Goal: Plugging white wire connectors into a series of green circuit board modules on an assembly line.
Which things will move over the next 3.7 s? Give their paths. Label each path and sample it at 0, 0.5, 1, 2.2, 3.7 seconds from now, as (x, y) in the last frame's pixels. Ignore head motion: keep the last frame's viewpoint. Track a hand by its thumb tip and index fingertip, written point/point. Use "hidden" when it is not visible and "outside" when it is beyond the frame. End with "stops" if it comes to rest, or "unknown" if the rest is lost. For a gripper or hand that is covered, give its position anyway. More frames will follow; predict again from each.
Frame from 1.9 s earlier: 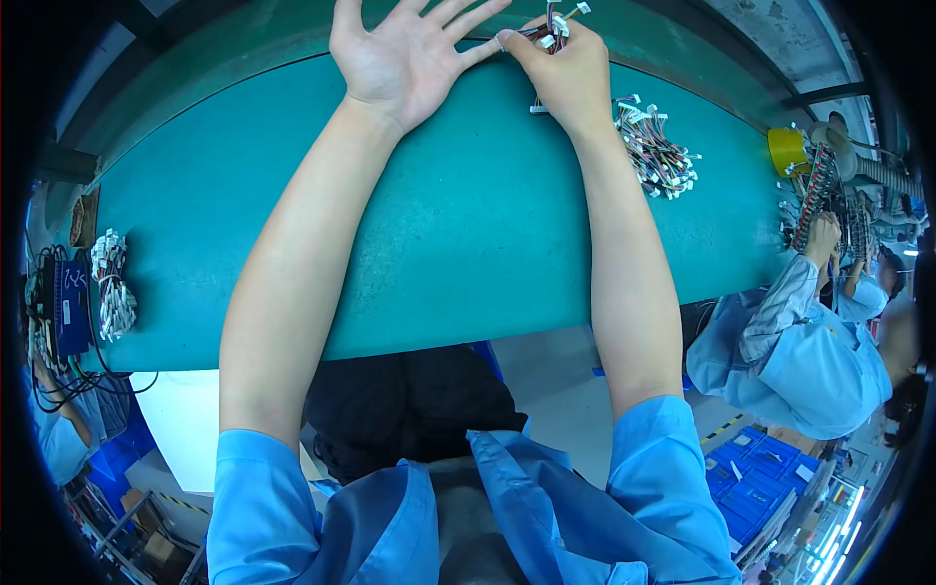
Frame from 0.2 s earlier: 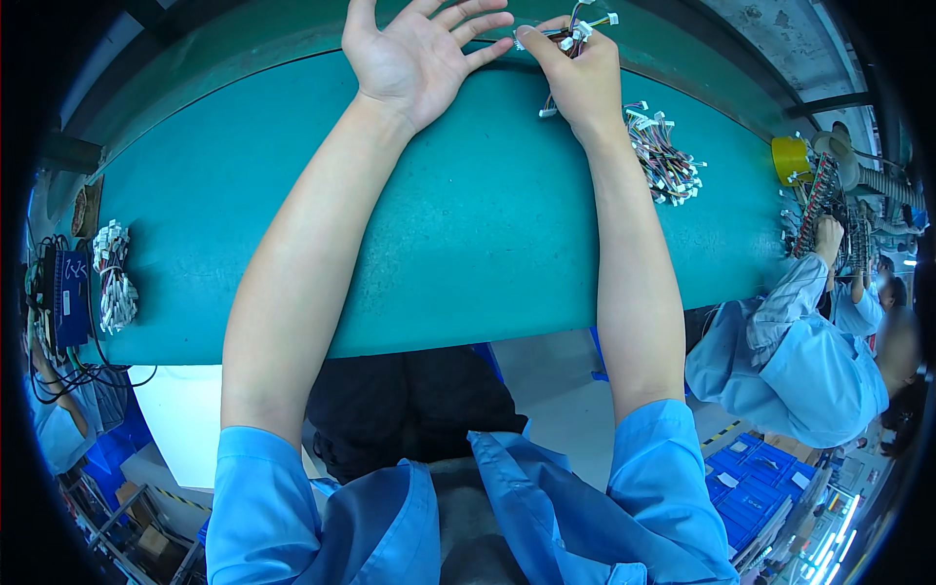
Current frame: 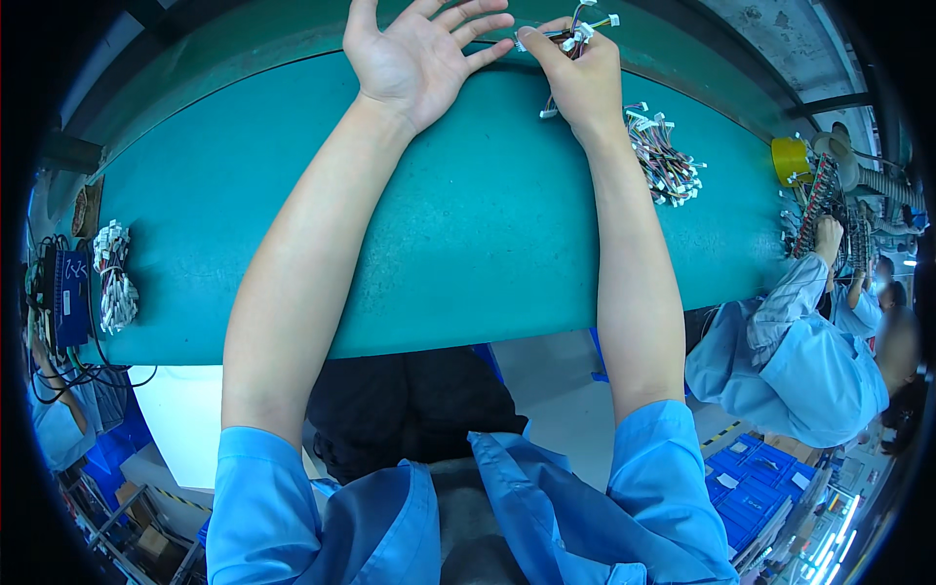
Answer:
left hand: outside outside outside outside/(503, 6) outside

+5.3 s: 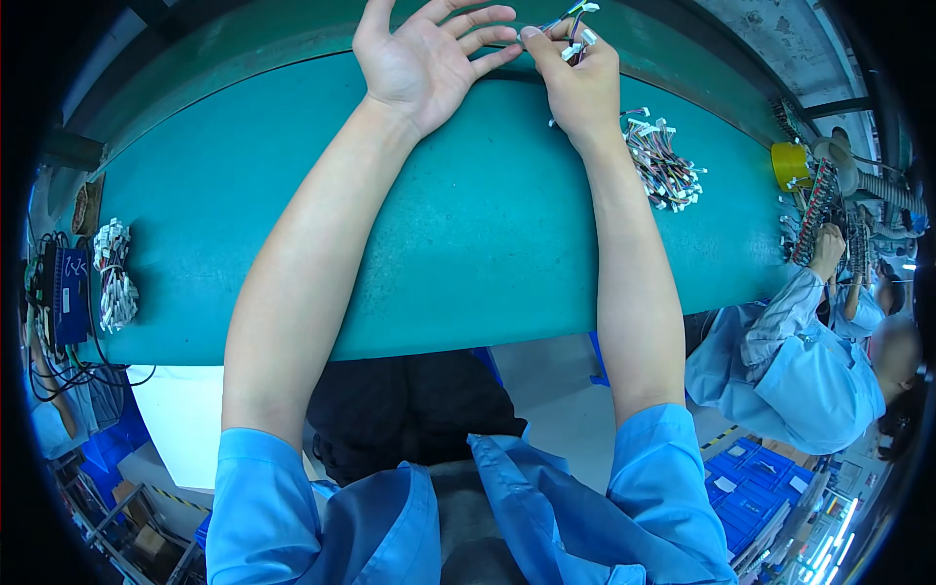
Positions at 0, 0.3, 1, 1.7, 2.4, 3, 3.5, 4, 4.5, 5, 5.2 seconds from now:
green circuit board panel: hidden hidden (768, 86) (768, 86) (768, 86) (768, 86) (768, 86) (768, 86) (751, 61) (745, 42) (727, 10)
small bunch of white-connector wires: hidden hidden (571, 45) (595, 63) (592, 53) (566, 46) (558, 45) (615, 72) (620, 93) (618, 84) (615, 83)

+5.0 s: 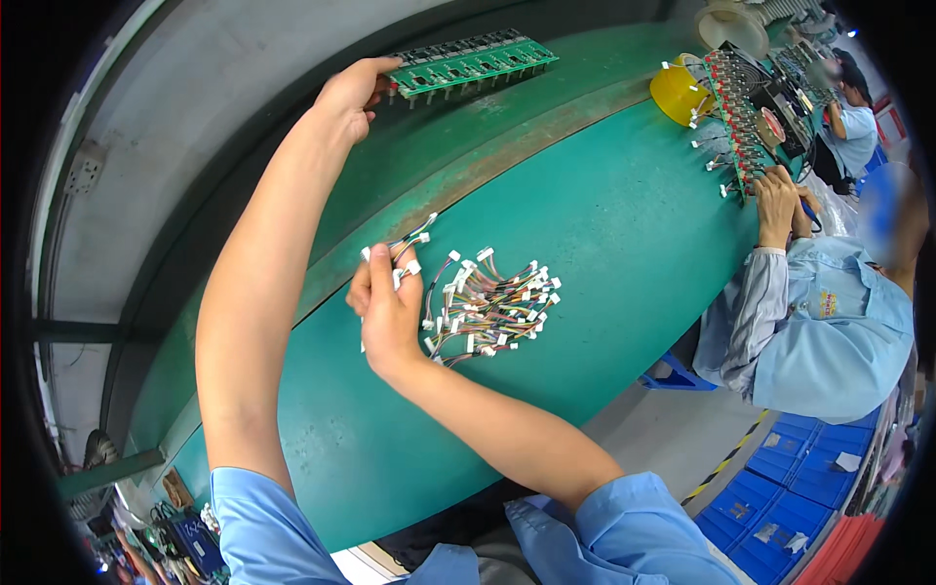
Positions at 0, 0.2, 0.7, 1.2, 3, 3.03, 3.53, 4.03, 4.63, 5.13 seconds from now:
green circuit board panel: (471, 66) (395, 89) (226, 246) (239, 422) (346, 411) (348, 404) (297, 421) (351, 411) stops
small bunch of white-connector wires: (399, 266) (395, 272) (377, 321) (354, 373) outside outside (299, 550) (302, 559) (291, 534) (332, 389)
multicolored wire with white connectors: hidden hidden hidden hidden hidden hidden hidden hidden (273, 404) (190, 409)
left hand: (400, 64)/(403, 74) (337, 70)/(341, 80) (167, 150)/(173, 164) (145, 419)/(153, 411) (290, 425)/(286, 422) (297, 423)/(295, 425) (275, 481)/(280, 469) (405, 514)/(393, 485) (287, 436)/(284, 423) (214, 432)/(226, 433)
right hand: (380, 247)/(372, 261) (379, 245)/(372, 259) (374, 233)/(375, 248) (332, 253)/(344, 270) (266, 422)/(270, 418) (265, 420)/(268, 413) (267, 379)/(274, 376) (284, 411)/(292, 401) (281, 407)/(283, 393) (374, 298)/(366, 278)

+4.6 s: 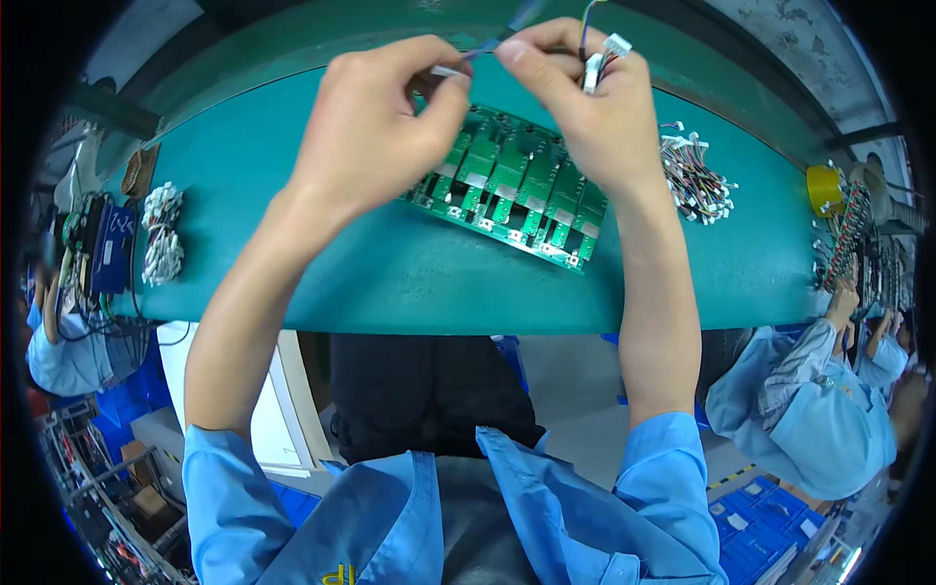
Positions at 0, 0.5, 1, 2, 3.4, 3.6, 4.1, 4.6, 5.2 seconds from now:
small bunch of white-connector wires: (597, 66) (590, 93) (575, 111) stops
multicolored wire with white connectors: (490, 47) (320, 8) (308, 36) (349, 82) (357, 111) (356, 111) (351, 113) (360, 107) (357, 105)
multicolored wire with white connectors: hidden hidden (584, 74) (574, 37) (358, 113) (358, 112) (358, 111) (337, 120) (346, 114)
left hand: (447, 95)/(449, 86) (310, 55)/(322, 68) (306, 53)/(330, 64) (348, 125)/(341, 127) (357, 128)/(358, 126) (358, 128)/(359, 126) stops
right hand: (508, 52)/(511, 50) (594, 94)/(590, 79) (604, 112)/(602, 110) (556, 81)/(540, 73) (394, 133)/(392, 125) (390, 130)/(387, 122) (391, 124)/(387, 117) (373, 126)/(362, 121) (359, 125)/(368, 124)

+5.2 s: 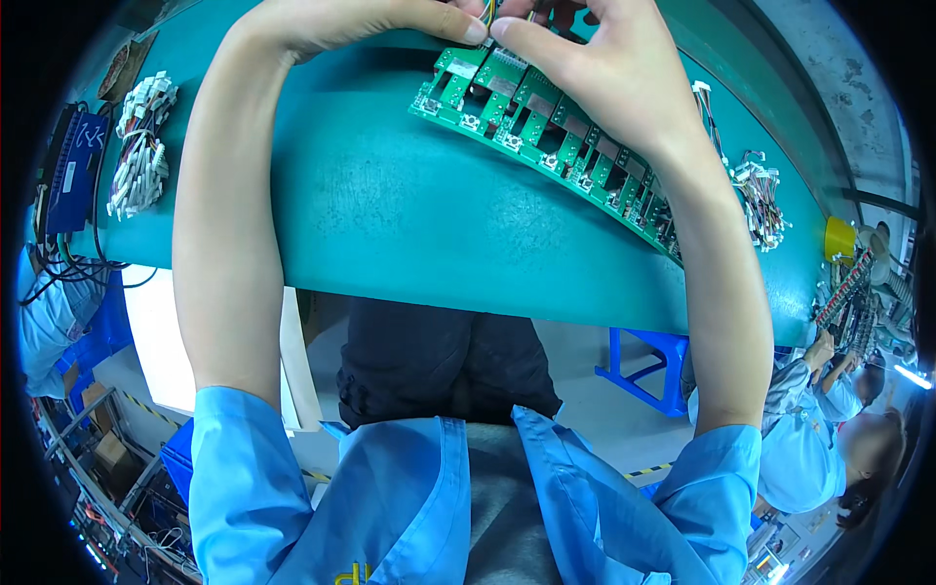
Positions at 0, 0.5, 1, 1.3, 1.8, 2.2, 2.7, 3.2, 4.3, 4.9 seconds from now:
multicolored wire with white connectors: (488, 15) (484, 15) (484, 13) (483, 10) (486, 26) (502, 28) (532, 5) (527, 20) (551, 16) (569, 28)
multicolored wire with white connectors: (532, 18) (530, 21) (529, 15) (531, 13) (588, 28) stops
left hand: (481, 39)/(491, 37) (464, 38)/(477, 36) (464, 38)/(471, 39) (460, 39)/(463, 42) (456, 16)/(458, 32) (466, 29)/(459, 56) (433, 16)/(438, 50) (453, 25)/(457, 56) (464, 32)/(466, 61) (429, 44)/(427, 58)
right hand: (499, 39)/(505, 43) (494, 53)/(509, 59) (496, 59)/(513, 65) (490, 53)/(502, 58) (484, 48)/(503, 52) (488, 47)/(507, 51) (482, 41)/(488, 38) (484, 38)/(493, 28) (500, 53)/(510, 39) (637, 163)/(639, 114)

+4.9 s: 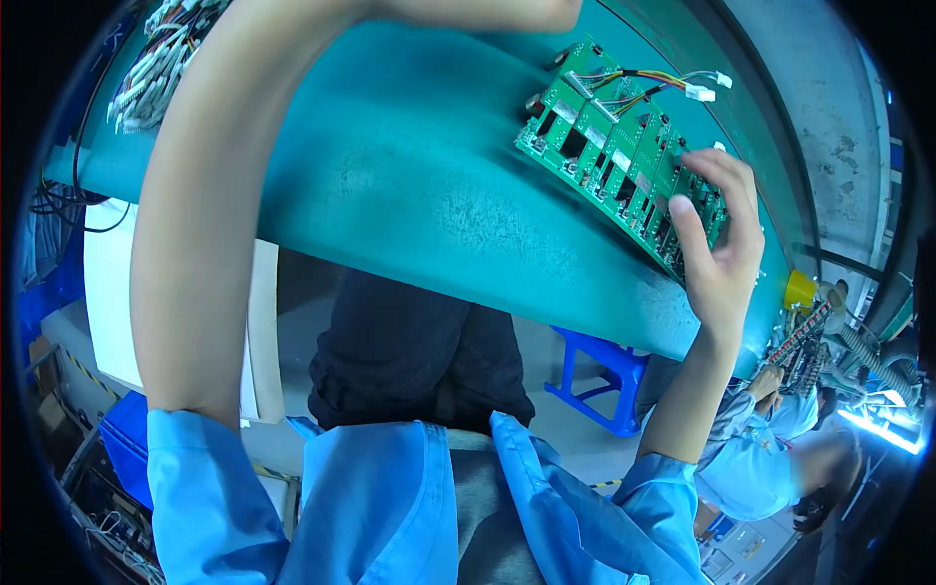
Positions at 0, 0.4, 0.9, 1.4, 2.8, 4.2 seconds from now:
green circuit board panel: (632, 158) (619, 158) (623, 160) (612, 177) (619, 187) (619, 187)
small bunch of white-connector wires: (718, 173) (718, 173) (718, 173) (718, 173) (718, 173) (781, 267)
multicolored wire with white connectors: (643, 75) (612, 54) (597, 57) (538, 106) (531, 60) (575, 69)
left hand: (511, 43)/(500, 55) (547, 72)/(550, 70) (566, 89)/(567, 66) (509, 109)/(517, 105) (491, 119)/(483, 117) (528, 89)/(482, 11)
right hand: (669, 205)/(680, 164) (665, 232)/(679, 205) (669, 239)/(676, 209) (656, 251)/(661, 220) (733, 194)/(737, 180) (792, 237)/(788, 242)

